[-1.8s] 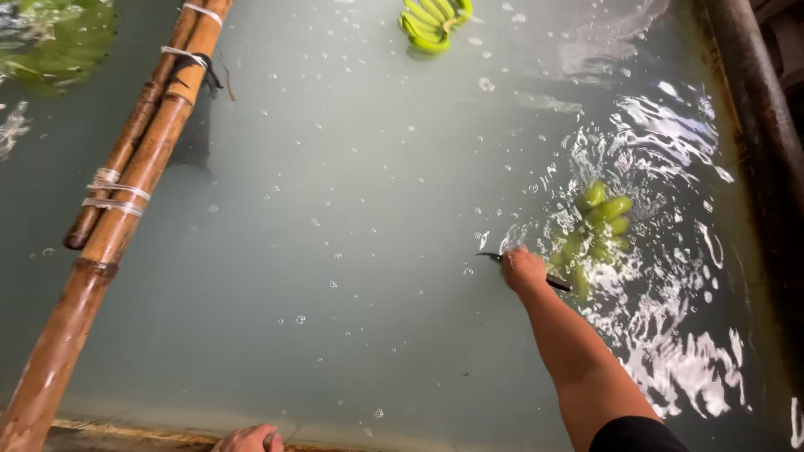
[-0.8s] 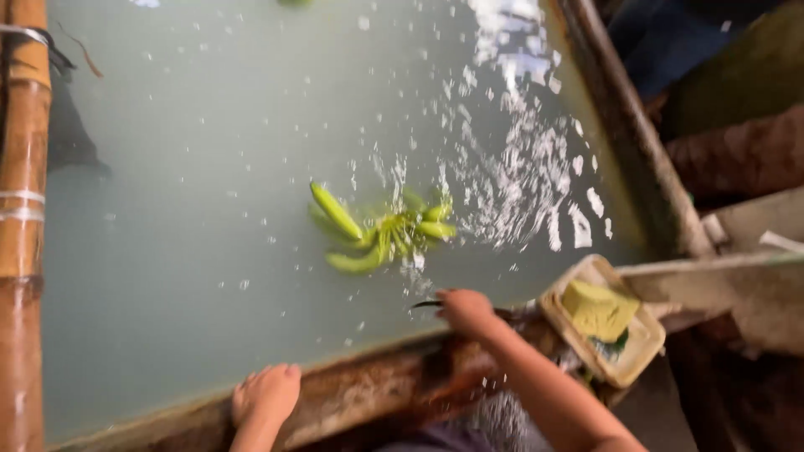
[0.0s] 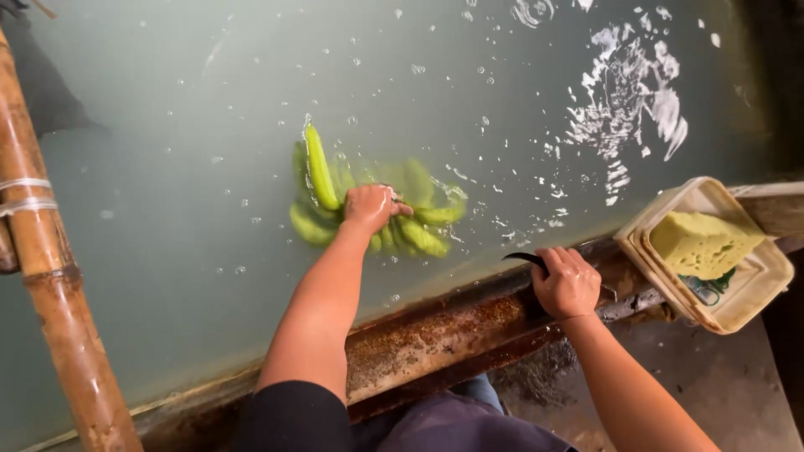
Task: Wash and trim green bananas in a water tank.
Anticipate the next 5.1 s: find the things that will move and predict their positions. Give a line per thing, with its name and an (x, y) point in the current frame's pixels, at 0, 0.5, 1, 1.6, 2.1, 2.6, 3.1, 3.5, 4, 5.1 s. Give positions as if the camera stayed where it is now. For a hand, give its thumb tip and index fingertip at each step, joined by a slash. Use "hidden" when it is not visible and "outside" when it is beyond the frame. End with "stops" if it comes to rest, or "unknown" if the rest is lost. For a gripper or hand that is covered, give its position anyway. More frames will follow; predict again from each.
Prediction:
curved black knife: (543, 262) (549, 261) (555, 253) (535, 258) (536, 262) (534, 250) (533, 250) (504, 225) (346, 205) (683, 399)
large green banana bunch: (371, 201) (355, 210) (335, 217) (323, 204) (343, 211) (334, 209) (325, 237) (309, 248) (226, 298) (488, 410)
single green banana: hidden hidden hidden hidden (287, 260) (266, 221) (258, 236) (264, 233) (266, 241) (603, 355)
left hand: (404, 208)/(390, 199) (342, 217)/(351, 202) (310, 221)/(329, 204) (340, 189)/(327, 182) (365, 234)/(381, 243) (327, 222)/(333, 226) (295, 237)/(299, 247) (299, 235)/(280, 235) (294, 238)/(276, 238) (419, 286)/(412, 224)
right hand: (537, 260)/(540, 254) (546, 262)/(545, 252) (553, 252)/(552, 246) (533, 259)/(537, 256) (536, 264)/(538, 259) (530, 251)/(533, 250) (531, 252)/(530, 247) (499, 230)/(511, 231) (311, 225)/(328, 222) (642, 378)/(632, 347)

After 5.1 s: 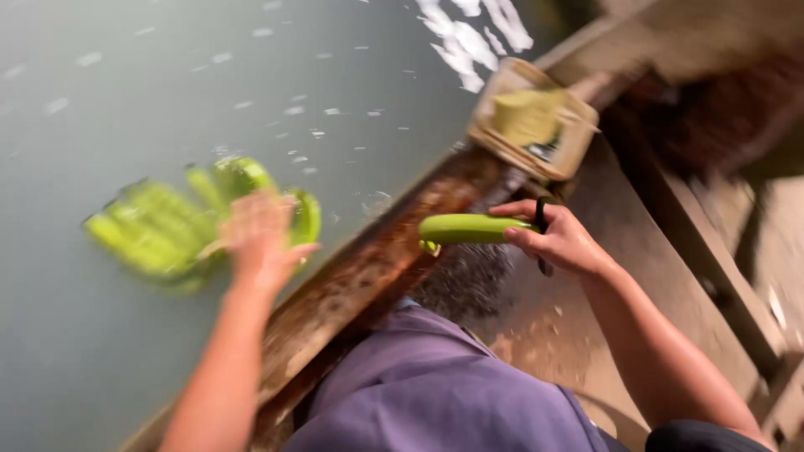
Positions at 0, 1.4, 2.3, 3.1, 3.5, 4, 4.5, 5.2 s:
curved black knife: (541, 232) (585, 324) (460, 183) (395, 143) (410, 143) (416, 151) (414, 144) (418, 160)
left hand: (317, 249)/(282, 194) (153, 321)/(115, 313) (168, 339)/(168, 337) (171, 354)/(180, 354) (158, 352)/(168, 349) (163, 349)/(172, 347) (163, 351)/(174, 350) (163, 361)/(172, 358)
right hand: (506, 230)/(495, 211) (569, 287)/(566, 288) (454, 198)/(447, 172) (397, 133)/(396, 123) (418, 143)/(414, 136) (422, 158)/(421, 143) (419, 154)/(420, 140) (424, 167)/(425, 156)

